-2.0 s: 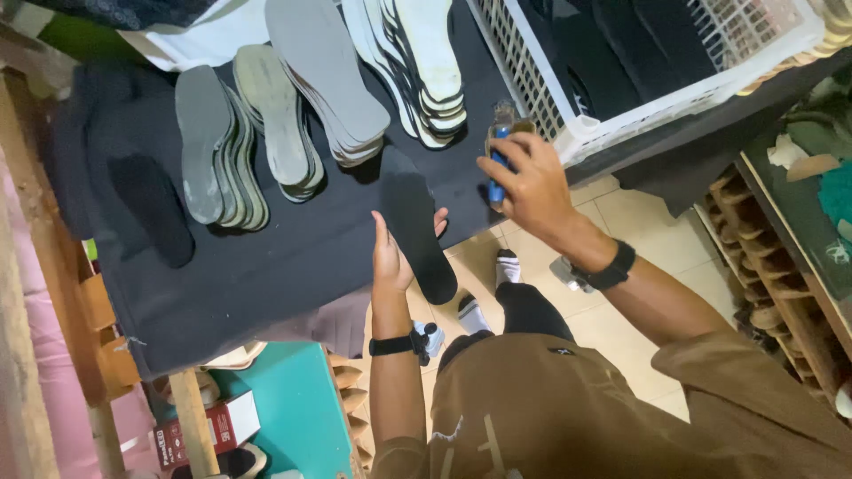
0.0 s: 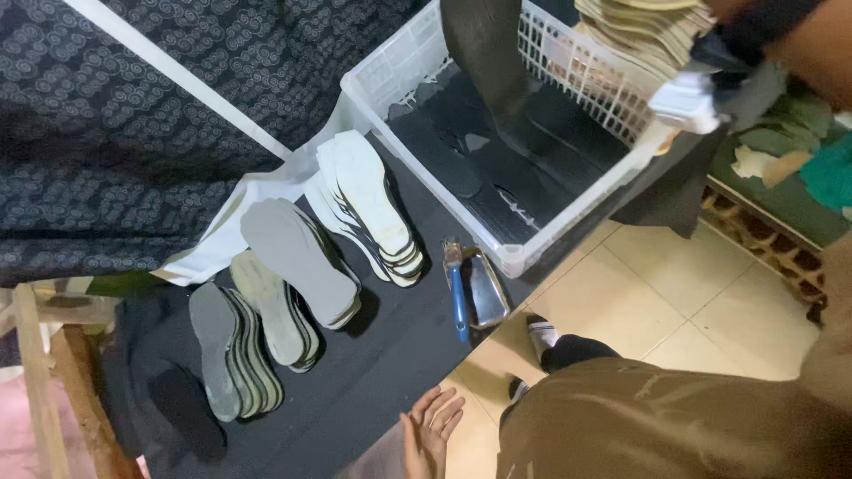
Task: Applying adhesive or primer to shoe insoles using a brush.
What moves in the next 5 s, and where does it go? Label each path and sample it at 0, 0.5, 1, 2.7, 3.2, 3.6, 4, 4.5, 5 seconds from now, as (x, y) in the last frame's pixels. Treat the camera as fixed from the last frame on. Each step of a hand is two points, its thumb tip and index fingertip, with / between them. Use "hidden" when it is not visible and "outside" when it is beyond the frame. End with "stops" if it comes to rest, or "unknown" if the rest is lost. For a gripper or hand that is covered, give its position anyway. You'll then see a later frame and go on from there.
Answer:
black insole: (186, 410) (186, 410) (186, 410) (186, 410) (198, 416) (201, 395) (203, 394) (192, 410) outside
left hand: (403, 411)/(436, 388) (410, 394)/(439, 366) (427, 376)/(451, 353) outside outside outside outside outside outside

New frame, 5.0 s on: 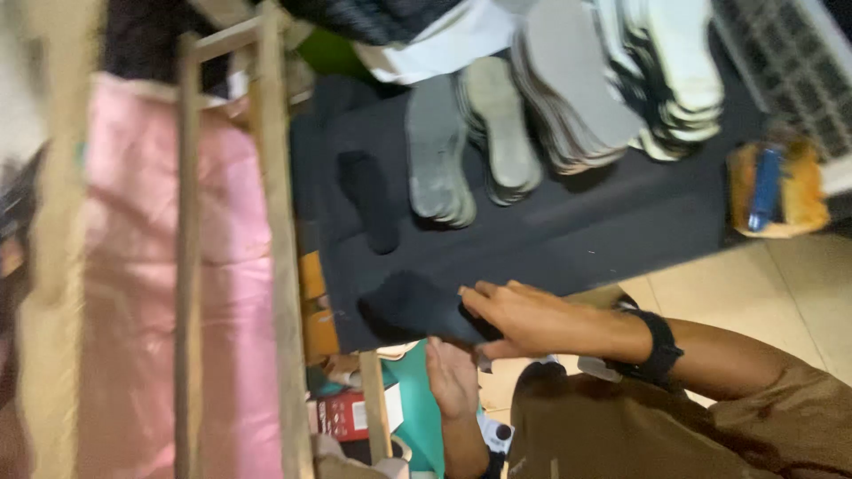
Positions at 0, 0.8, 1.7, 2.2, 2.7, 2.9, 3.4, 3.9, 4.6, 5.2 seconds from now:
blue-handled glue brush: (765, 184) (765, 184) (813, 185) (824, 203) (839, 200) outside (786, 232) (737, 316) (714, 305) (715, 225)
black insole: (433, 309) (621, 303) (682, 247) (686, 237) (688, 236) (687, 235) (686, 243) (673, 249) (677, 251) (663, 251)
left hand: (429, 343)/(444, 299) (633, 270)/(663, 260) (709, 210)/(744, 224) (710, 197)/(737, 203) (699, 196)/(740, 193) (687, 197)/(737, 192) (682, 208)/(733, 211) (649, 211)/(708, 214) (657, 212)/(710, 206) (652, 215)/(695, 209)
right hand: (484, 352)/(475, 307) (811, 260)/(823, 212) outside outside outside outside outside (808, 321)/(785, 303) (795, 324)/(762, 302) (782, 240)/(783, 219)

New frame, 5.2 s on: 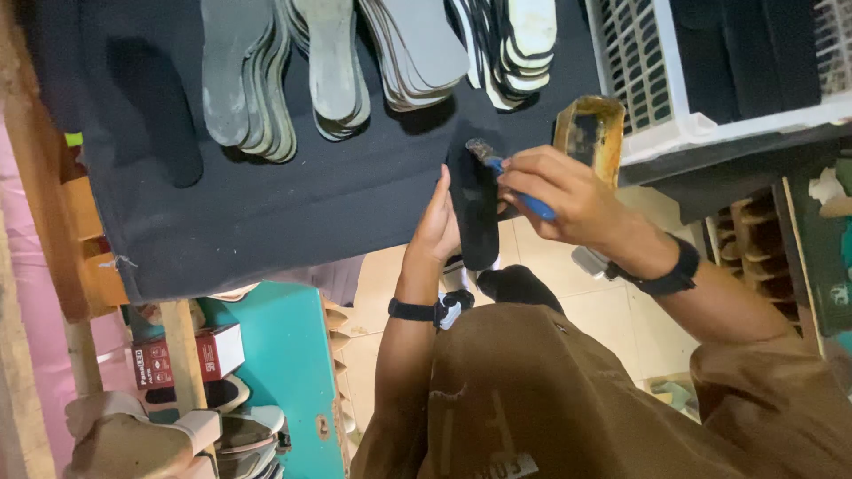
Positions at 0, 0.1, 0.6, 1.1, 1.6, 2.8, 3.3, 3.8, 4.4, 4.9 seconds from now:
blue-handled glue brush: (511, 180) (502, 198) (525, 239) (521, 183) (539, 210) (531, 276) (544, 218) (544, 240) (556, 270) (539, 154)
right hand: (509, 204)/(502, 183) (511, 220)/(496, 201) (535, 247)/(520, 230) (540, 216)/(516, 189) (540, 227)/(534, 209) (536, 288)/(521, 272) (542, 234)/(535, 218) (544, 249)/(537, 238) (558, 280)/(551, 269) (536, 172)/(529, 152)

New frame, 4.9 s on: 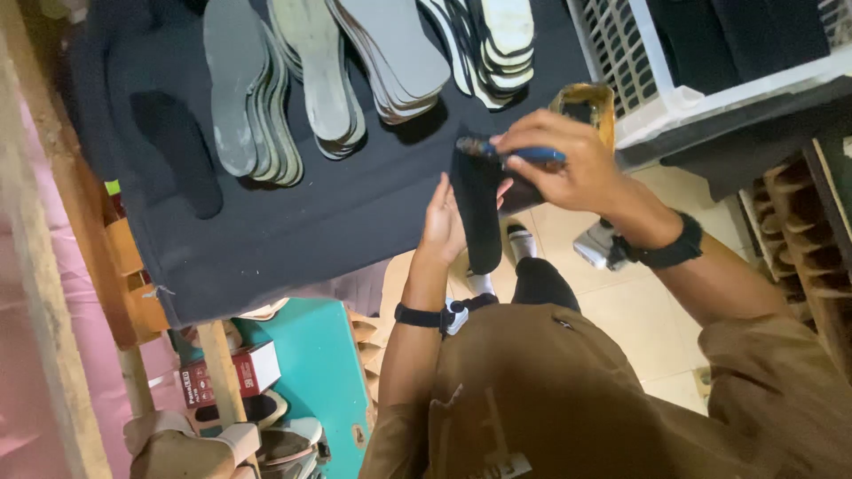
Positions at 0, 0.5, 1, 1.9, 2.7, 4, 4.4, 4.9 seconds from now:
blue-handled glue brush: (511, 153) (510, 248) (488, 190) (516, 281) (528, 262) (546, 256) (566, 272) (544, 241)
right hand: (511, 170)/(501, 152) (521, 264)/(499, 249) (493, 208)/(480, 192) (522, 291)/(507, 276) (533, 281)/(516, 265) (546, 272)/(540, 258) (563, 284)/(556, 273) (540, 253)/(532, 237)

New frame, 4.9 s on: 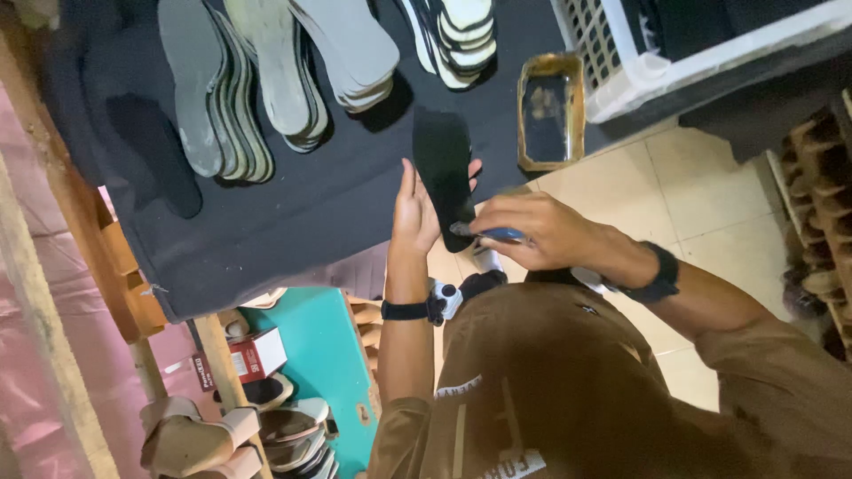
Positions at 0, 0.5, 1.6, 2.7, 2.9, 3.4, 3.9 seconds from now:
blue-handled glue brush: (489, 233) (484, 166) (487, 169) (492, 207) (484, 193) (551, 183) (531, 106)
black insole: (445, 181) (447, 191) (432, 187) (425, 199) stops
left hand: (401, 159)/(448, 144) (406, 169)/(449, 161) (394, 161)/(441, 162) (385, 173)/(431, 165) stops
right hand: (487, 244)/(476, 229) (462, 184)/(451, 170) (452, 185)/(440, 170) (473, 235)/(444, 216) (458, 228)/(434, 211) (502, 190)/(500, 184) (493, 143)/(476, 111)

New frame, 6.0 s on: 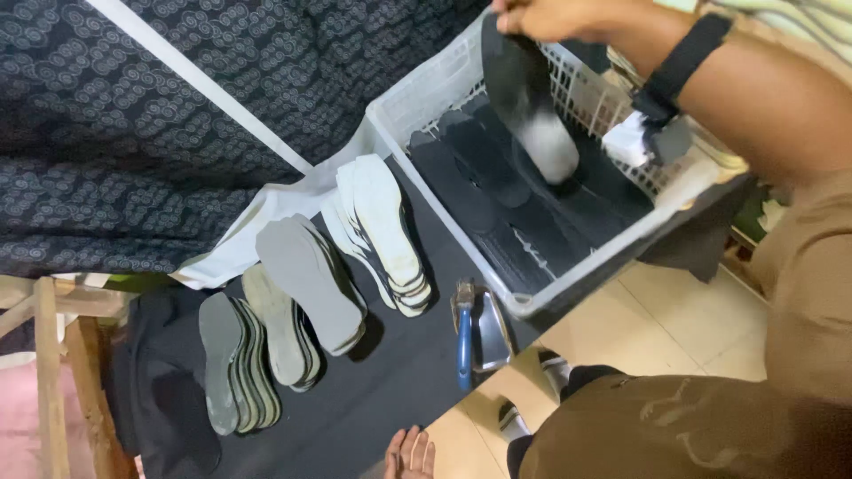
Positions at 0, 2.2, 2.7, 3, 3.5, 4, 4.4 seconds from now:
black insole: (186, 422) (186, 422) (186, 422) (194, 424) (205, 421) (201, 435) outside
left hand: (388, 454)/(401, 434) outside outside outside outside outside outside

